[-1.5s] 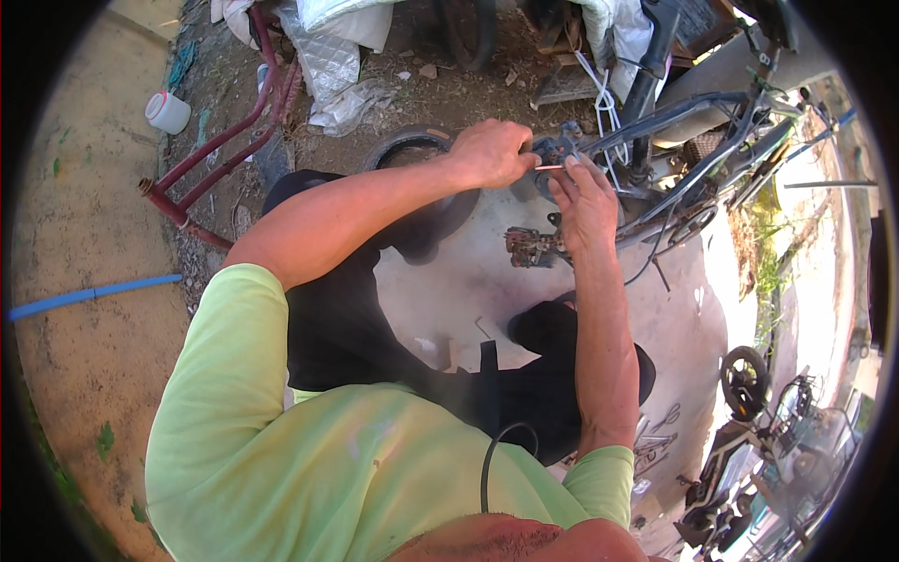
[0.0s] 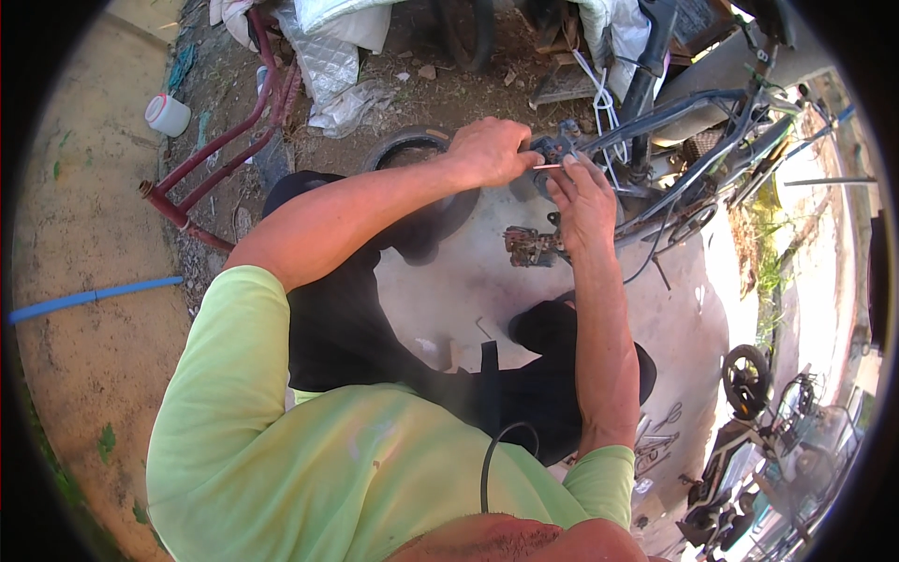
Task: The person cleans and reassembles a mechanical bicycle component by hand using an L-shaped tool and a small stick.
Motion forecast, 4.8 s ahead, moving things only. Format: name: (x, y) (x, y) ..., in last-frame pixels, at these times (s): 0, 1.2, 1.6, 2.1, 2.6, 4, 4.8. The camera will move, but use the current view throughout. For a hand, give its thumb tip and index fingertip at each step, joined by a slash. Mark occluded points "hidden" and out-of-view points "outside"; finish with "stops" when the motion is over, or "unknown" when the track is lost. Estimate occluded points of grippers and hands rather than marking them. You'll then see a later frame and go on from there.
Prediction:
left hand: (537, 157)/(520, 153) (533, 157)/(516, 155) (535, 157)/(518, 154) (537, 156)/(520, 155) (545, 131)/(531, 123) (595, 126)/(586, 150) (592, 122)/(586, 149)
right hand: (571, 160)/(571, 153) (569, 159)/(570, 153) (569, 158)/(571, 154) (569, 158)/(569, 152) (569, 159)/(571, 154) (595, 152)/(584, 151) (594, 145)/(576, 165)

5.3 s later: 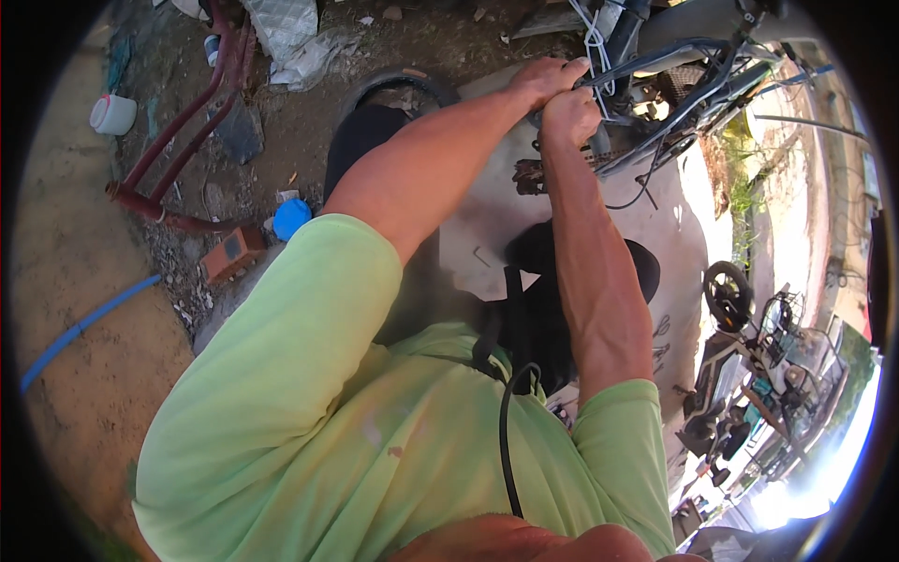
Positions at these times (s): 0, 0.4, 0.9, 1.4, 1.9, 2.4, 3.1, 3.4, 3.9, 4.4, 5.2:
left hand: (586, 62)/(573, 82) (591, 80)/(574, 95) (604, 73)/(598, 97) (604, 83)/(602, 102) (608, 88)/(602, 105) (601, 75)/(594, 102) stops
right hand: (591, 89)/(571, 99) (585, 96)/(565, 103) (598, 91)/(574, 98) (599, 95)/(581, 108) (597, 99)/(590, 108) (574, 105)/(569, 107) (596, 121)/(599, 124) (592, 109)/(586, 114) (599, 97)/(604, 97) (592, 98)/(587, 100) (570, 119)/(565, 104)

